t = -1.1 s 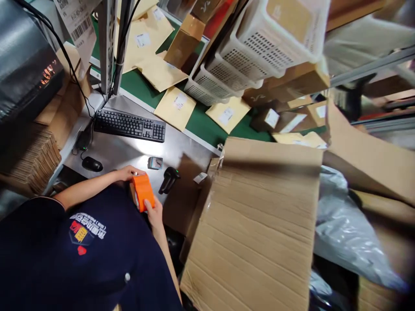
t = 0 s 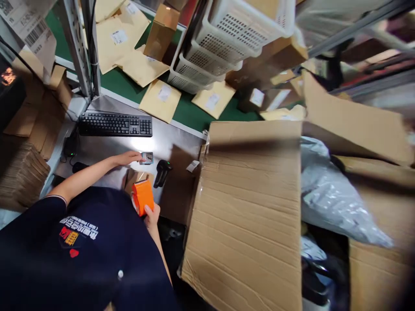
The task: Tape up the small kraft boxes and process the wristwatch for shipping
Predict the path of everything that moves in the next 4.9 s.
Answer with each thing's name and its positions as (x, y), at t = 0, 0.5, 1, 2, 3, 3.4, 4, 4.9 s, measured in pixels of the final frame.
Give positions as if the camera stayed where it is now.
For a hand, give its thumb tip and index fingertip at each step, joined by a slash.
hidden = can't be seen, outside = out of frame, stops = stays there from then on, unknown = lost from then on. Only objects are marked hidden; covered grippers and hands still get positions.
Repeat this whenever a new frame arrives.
orange tape dispenser: (140, 182) (143, 178) (151, 185) (145, 194) (142, 191) (142, 189) (141, 188) (149, 208)

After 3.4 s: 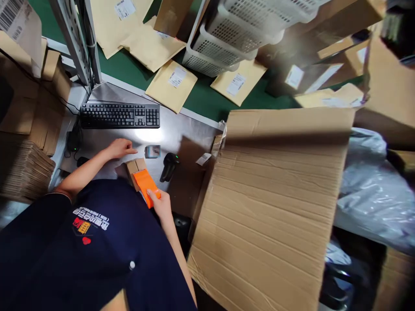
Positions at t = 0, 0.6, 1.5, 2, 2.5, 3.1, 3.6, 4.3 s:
orange tape dispenser: (147, 187) (146, 185) (153, 205) (151, 198) (149, 192) (178, 198) (174, 198) (174, 198)
small kraft box: (136, 169) (136, 169) (140, 172) (140, 165) (139, 162) (150, 174) (126, 169) (130, 172)
small gray packaged item: (152, 151) (152, 151) (152, 151) (152, 151) (152, 151) (152, 151) (152, 148) (130, 168)
left hand: (136, 151)/(128, 153) (138, 158)/(129, 162) (130, 166)/(141, 155) (130, 182)/(145, 175) (138, 174)/(146, 178) (136, 179)/(145, 171) (115, 177)/(116, 156) (117, 178)/(124, 157)
right hand: (148, 189)/(151, 198) (147, 187)/(148, 195) (150, 202)/(148, 208) unknown

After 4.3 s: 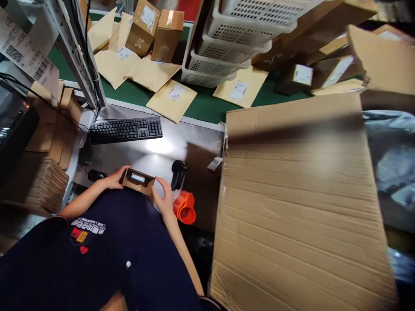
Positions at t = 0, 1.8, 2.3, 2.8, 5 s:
orange tape dispenser: (185, 207) (166, 204) (147, 204) (147, 202) hidden
small kraft box: (137, 181) hidden hidden (138, 198) (139, 192)
right hand: (153, 187)/(154, 177) (163, 208)/(161, 203) (144, 210)/(148, 215) (145, 210)/(149, 216) unknown

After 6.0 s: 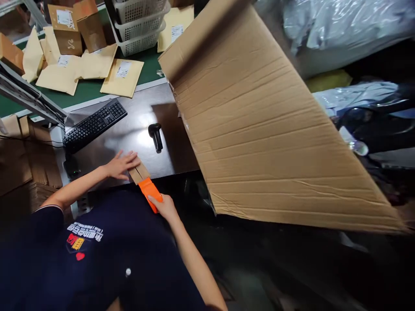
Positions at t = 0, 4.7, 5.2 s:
orange tape dispenser: (150, 194) hidden (181, 153)
small kraft box: (137, 171) (133, 159) (132, 161)
left hand: (131, 178)/(140, 162) outside outside
right hand: (148, 194)/(152, 201) (134, 154)/(137, 155) (132, 155)/(140, 147)

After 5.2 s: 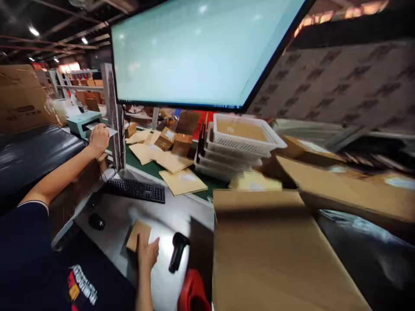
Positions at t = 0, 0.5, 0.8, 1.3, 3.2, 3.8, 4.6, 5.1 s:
small kraft box: (138, 237) (133, 226) (133, 226) (133, 226) hidden hidden hidden hidden
white shipping label: (108, 134) (134, 245) (137, 234) (138, 234) hidden hidden hidden hidden
left hand: (106, 137)/(107, 136) (135, 226)/(131, 226) (137, 218)/(137, 218) (136, 218)/(137, 219) outside outside outside outside
right hand: (142, 233)/(154, 235) (140, 251)/(139, 256) (142, 241)/(144, 242) (144, 243)/(151, 241) unknown

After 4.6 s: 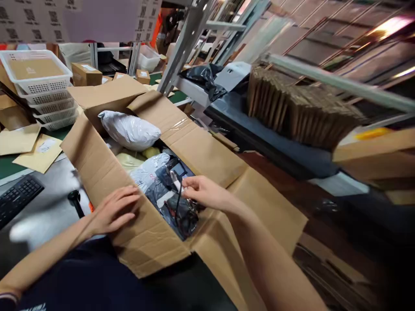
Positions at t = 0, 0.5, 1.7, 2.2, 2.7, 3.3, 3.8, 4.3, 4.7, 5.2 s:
silver wristwatch with tag: (176, 181) (131, 203) outside outside outside (5, 247) (4, 252) outside outside outside
left hand: (130, 215)/(140, 198) (128, 197)/(116, 167) outside outside outside outside/(12, 232) (2, 251)/(10, 241) (2, 258)/(7, 250) (3, 273)/(9, 256) outside
right hand: (179, 194)/(186, 196) (123, 205)/(140, 211) outside outside outside (16, 237)/(26, 235) (21, 235)/(33, 232) (23, 240)/(36, 236) (28, 244)/(41, 237) outside

